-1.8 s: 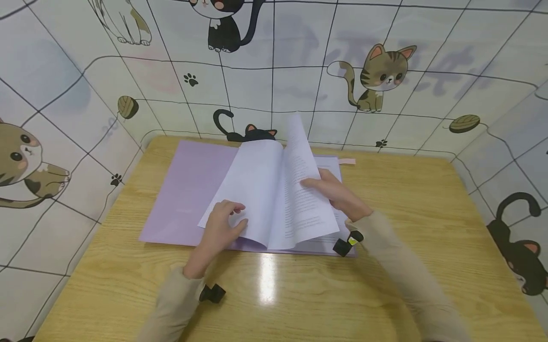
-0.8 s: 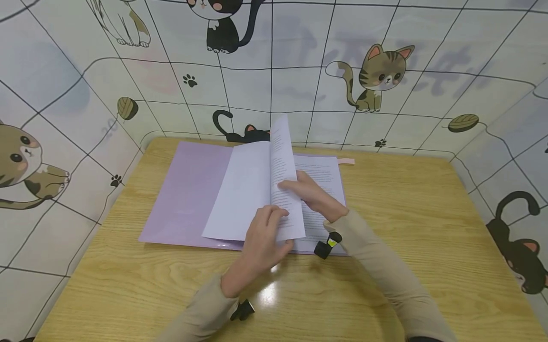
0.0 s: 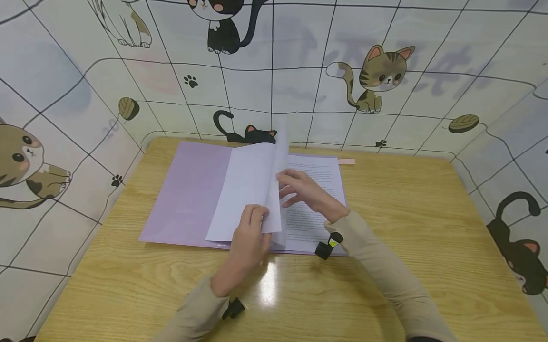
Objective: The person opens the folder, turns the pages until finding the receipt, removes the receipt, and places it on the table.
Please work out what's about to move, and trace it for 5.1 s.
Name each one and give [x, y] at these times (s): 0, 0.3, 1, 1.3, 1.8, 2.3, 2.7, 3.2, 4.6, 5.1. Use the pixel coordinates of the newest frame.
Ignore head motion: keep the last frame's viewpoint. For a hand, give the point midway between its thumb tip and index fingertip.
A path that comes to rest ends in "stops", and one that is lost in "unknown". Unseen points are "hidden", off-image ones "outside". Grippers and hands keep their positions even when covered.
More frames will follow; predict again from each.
white printed page: [277, 184] [269, 186] [246, 190] [243, 191] [242, 195] stops
left hand: [268, 221] [251, 214] [218, 213] [212, 217] [210, 222] stops
right hand: [279, 179] [284, 179] [312, 167] [323, 163] [325, 162] [325, 162] [325, 163] [326, 163] [327, 163] [331, 156]

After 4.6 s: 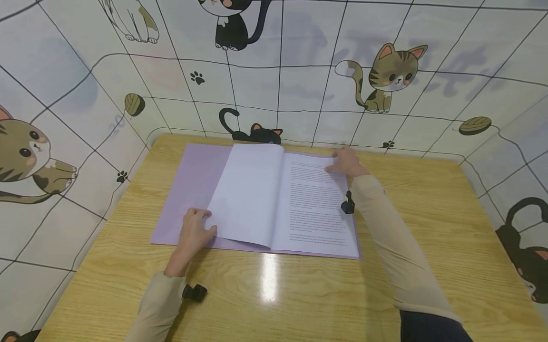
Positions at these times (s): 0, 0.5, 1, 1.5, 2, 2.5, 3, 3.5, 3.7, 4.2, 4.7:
white printed page: [316, 203] [316, 202] [315, 200] [316, 198] [316, 196] [316, 193] [312, 189] [305, 184] [304, 184] [300, 183] [292, 187]
left hand: [215, 222] [214, 222] [214, 222] [215, 222] [216, 220] [253, 212] [305, 227] [324, 236] [321, 233] [306, 230] [282, 223]
right hand: [333, 163] [338, 156] [340, 163] [339, 173] [337, 178] [330, 171] [318, 165] [307, 161] [304, 161] stops

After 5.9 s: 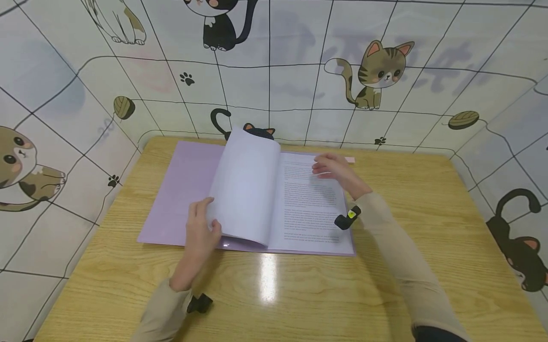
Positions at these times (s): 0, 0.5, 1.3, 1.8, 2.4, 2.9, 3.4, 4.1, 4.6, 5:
white printed page: [310, 202] [310, 202] [310, 202] [310, 202] [310, 199] [309, 198] [309, 194] [301, 190] [295, 189] [290, 187]
left hand: [216, 210] [208, 220] [213, 225] [213, 225] [213, 225] [214, 224] [219, 220] [246, 224] [280, 233] [298, 239]
right hand: [319, 160] [329, 157] [334, 161] [334, 161] [334, 156] [334, 161] [330, 166] [317, 157] [304, 154] [296, 154]

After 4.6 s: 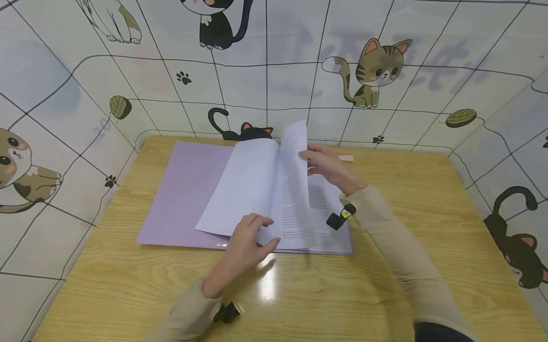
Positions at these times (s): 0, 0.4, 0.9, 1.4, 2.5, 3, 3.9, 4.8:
white printed page: [293, 188] [289, 186] [285, 185] [281, 191] [240, 192] [237, 192] [241, 192] [241, 192]
left hand: [278, 233] [296, 238] [291, 236] [272, 234] [203, 224] [195, 223] [199, 226] [199, 228]
right hand: [302, 153] [294, 154] [287, 152] [287, 156] [315, 158] [333, 157] stops

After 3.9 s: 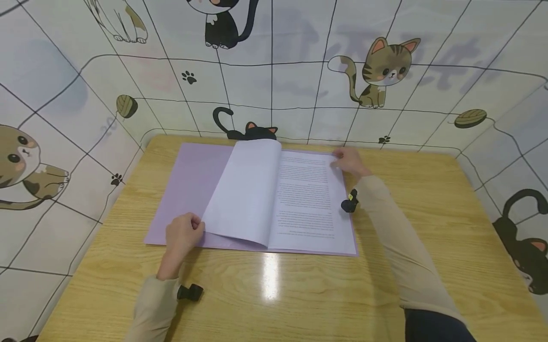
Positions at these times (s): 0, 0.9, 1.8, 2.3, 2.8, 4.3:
white printed page: [311, 200] [311, 200] [311, 200] [307, 199] [306, 199] [301, 186]
left hand: [203, 225] [203, 227] [203, 227] [203, 227] [204, 217] [301, 232]
right hand: [337, 159] [337, 159] [337, 159] [337, 155] [335, 161] [303, 140]

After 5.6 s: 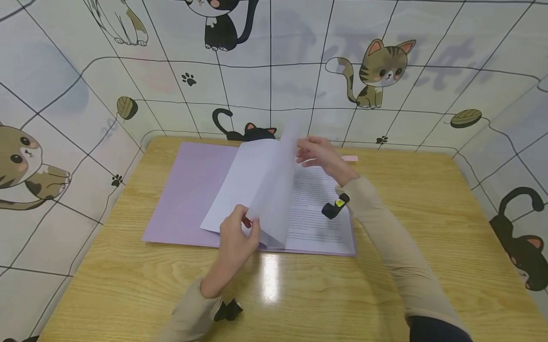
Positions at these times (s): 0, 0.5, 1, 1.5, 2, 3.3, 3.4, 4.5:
white printed page: [276, 186] [250, 184] [244, 190] [247, 191] stops
left hand: [257, 220] [220, 213] [209, 219] [208, 225] stops
right hand: [300, 146] [314, 150] [328, 155] [332, 159] stops

